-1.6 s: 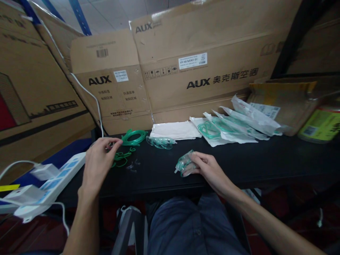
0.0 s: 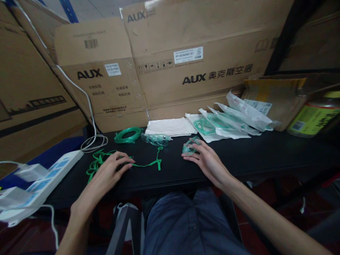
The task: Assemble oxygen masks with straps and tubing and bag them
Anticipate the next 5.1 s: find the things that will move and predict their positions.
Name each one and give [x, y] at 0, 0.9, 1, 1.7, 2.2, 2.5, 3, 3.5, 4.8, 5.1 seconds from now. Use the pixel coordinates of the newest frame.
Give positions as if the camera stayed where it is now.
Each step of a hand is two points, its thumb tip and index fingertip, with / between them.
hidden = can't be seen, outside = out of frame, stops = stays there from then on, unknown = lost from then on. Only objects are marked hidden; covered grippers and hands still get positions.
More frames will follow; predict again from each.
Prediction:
clear green oxygen mask: [190, 147] [189, 149] [189, 149] [189, 149] [186, 153] [185, 154] [181, 162] [182, 160] [181, 153] [179, 149]
green elastic strap: [151, 163] [143, 164] [135, 158] [147, 154] [165, 159] [163, 163] [163, 163] [163, 163] [170, 164] [169, 156]
tangle of green elastic straps: [98, 163] [98, 163] [98, 163] [98, 163] [98, 163] [98, 163] [101, 164] [105, 159] [101, 162] [101, 162]
left hand: [132, 165]/[134, 163] [117, 150]/[118, 151] [110, 147]/[110, 146] [141, 143]/[139, 143] [155, 162]/[154, 158] [150, 158]/[151, 155] [139, 144]/[138, 142] [105, 144]/[103, 139] [161, 160]/[161, 161] [162, 154]/[156, 158]
right hand: [191, 144]/[191, 143] [191, 145]/[189, 142] [191, 145]/[189, 142] [191, 145]/[189, 142] [187, 148]/[184, 143] [184, 151]/[181, 146] [180, 158]/[179, 161] [182, 154]/[180, 157] [183, 157]/[180, 144] [180, 156]/[177, 144]

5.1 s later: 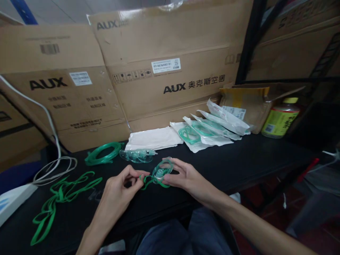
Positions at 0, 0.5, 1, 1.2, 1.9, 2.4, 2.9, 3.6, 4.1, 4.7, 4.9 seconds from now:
clear green oxygen mask: [163, 171] [161, 172] [160, 179] [159, 180] [157, 181] [155, 178] [156, 175] [156, 179] [156, 181] [153, 178] [154, 177]
green elastic strap: [151, 181] [148, 178] [152, 183] [151, 184] [152, 189] [153, 163] [151, 163] [152, 164] [153, 163] [148, 181] [151, 181]
left hand: [145, 177]/[137, 182] [142, 176]/[148, 167] [151, 180]/[153, 175] [149, 178]/[152, 175] [147, 182]/[149, 180] [147, 182]/[148, 181] [152, 183]/[154, 182] [159, 188]/[156, 182] [151, 187]/[152, 184] [148, 184]/[153, 180] [148, 183]/[151, 180]
right hand: [164, 180]/[161, 163] [162, 166]/[162, 166] [160, 172]/[155, 171] [160, 172]/[154, 171] [160, 174]/[151, 172] [158, 181]/[148, 172] [160, 177]/[157, 179] [161, 179]/[158, 182] [163, 177]/[159, 181] [161, 182]/[158, 181] [164, 174]/[161, 165]

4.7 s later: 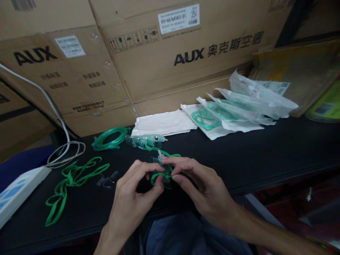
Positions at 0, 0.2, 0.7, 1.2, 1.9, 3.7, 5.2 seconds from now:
clear green oxygen mask: [164, 170] [165, 169] [173, 162] [212, 156] [246, 137] [208, 142] [179, 163]
green elastic strap: [158, 176] [162, 176] [166, 167] [174, 160] [179, 149] [135, 180] [161, 168]
left hand: [158, 176]/[163, 172] [158, 174]/[162, 172] [167, 179]/[160, 156] [145, 169]/[149, 165] [141, 167]/[143, 162] unknown
right hand: [175, 177]/[171, 176] [178, 166]/[174, 155] [176, 158]/[170, 151] [211, 147]/[203, 148] [248, 125]/[244, 134] [216, 137]/[210, 138] [183, 174]/[188, 158]

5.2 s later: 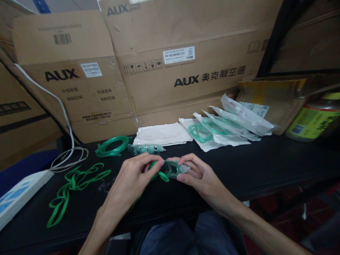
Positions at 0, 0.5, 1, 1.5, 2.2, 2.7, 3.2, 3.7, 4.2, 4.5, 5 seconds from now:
clear green oxygen mask: [174, 169] [171, 175] [177, 177] [179, 184] [166, 172] [166, 170] [167, 169] [181, 174] [181, 169] [184, 170] [186, 172]
green elastic strap: [159, 174] [150, 194] [152, 197] [156, 205] [168, 167] [169, 167] [162, 187] [158, 200] [161, 196] [171, 180] [174, 181]
left hand: [163, 163]/[164, 165] [166, 165]/[169, 160] [171, 170]/[175, 164] [180, 178]/[181, 170] [166, 170]/[168, 164] [165, 170]/[170, 166] [165, 160]/[165, 161] [152, 163]/[150, 168] [161, 177]/[160, 180] [180, 186]/[177, 185] [186, 198]/[183, 207]
right hand: [177, 178]/[181, 166] [178, 178]/[178, 176] [181, 168]/[177, 164] [179, 172]/[178, 172] [192, 159]/[191, 161] [190, 163]/[187, 165] [174, 184]/[168, 162] [183, 169]/[176, 161] [180, 173]/[176, 158] [178, 178]/[181, 162] [178, 176]/[178, 162]

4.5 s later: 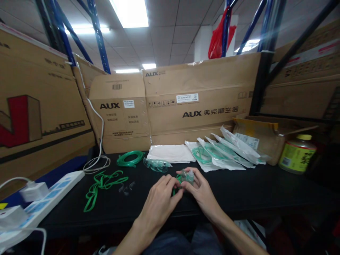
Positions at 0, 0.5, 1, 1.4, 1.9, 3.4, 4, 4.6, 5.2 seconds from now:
clear green oxygen mask: [186, 178] [187, 179] [186, 181] [193, 176] [189, 176] [187, 178] [188, 180] [210, 173] [198, 189]
green elastic strap: [177, 184] [179, 184] [174, 203] [177, 193] [174, 196] [174, 201] [175, 207] [214, 205] [223, 227]
coil of green tubing: [130, 158] [130, 158] [130, 158] [130, 158] [134, 156] [132, 156] [108, 147] [156, 168] [166, 193]
left hand: [183, 190]/[181, 190] [186, 195]/[184, 203] [181, 190]/[180, 196] [157, 163]/[157, 165] [140, 157]/[136, 157] [137, 154]/[134, 154] [113, 143]/[115, 144] [171, 178]/[169, 176] [165, 196]/[169, 191]
right hand: [182, 181]/[184, 173] [182, 180]/[182, 173] [181, 181]/[178, 171] [186, 173]/[187, 168] [184, 177]/[183, 171] [182, 181]/[182, 174] [182, 181]/[181, 174] [204, 168]/[204, 167] [189, 197]/[189, 192]

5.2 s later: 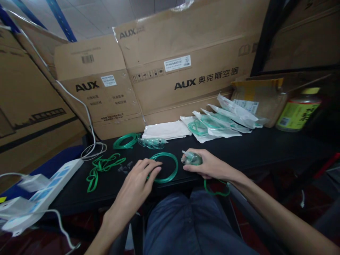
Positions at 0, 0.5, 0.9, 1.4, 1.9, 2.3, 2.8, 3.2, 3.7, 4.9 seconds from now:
clear green oxygen mask: [192, 159] [179, 165] [181, 166] [181, 167] [178, 173] [177, 173] [178, 174] [179, 174] [179, 157] [179, 164]
green elastic strap: [217, 188] [204, 186] hidden hidden hidden hidden hidden hidden [198, 187] [204, 181]
coil of green tubing: [163, 167] [160, 165] [166, 164] [168, 164] [170, 163] [171, 162] [171, 161] [171, 161] [164, 161] [163, 162]
left hand: [160, 170]/[164, 165] [144, 172]/[152, 167] [162, 181]/[163, 177] [153, 181]/[159, 180] [155, 175]/[160, 169] [157, 172]/[164, 168] [162, 171]/[168, 171] [160, 169]/[164, 170] [161, 166]/[163, 165] [161, 164]/[164, 162]
right hand: [183, 167]/[184, 163] [176, 172]/[173, 167] [178, 172]/[172, 167] [176, 174]/[171, 166] [175, 182]/[169, 172] [175, 179]/[168, 172] [176, 179]/[168, 173] [175, 182]/[169, 175] [170, 169]/[173, 155] [171, 163]/[172, 167]

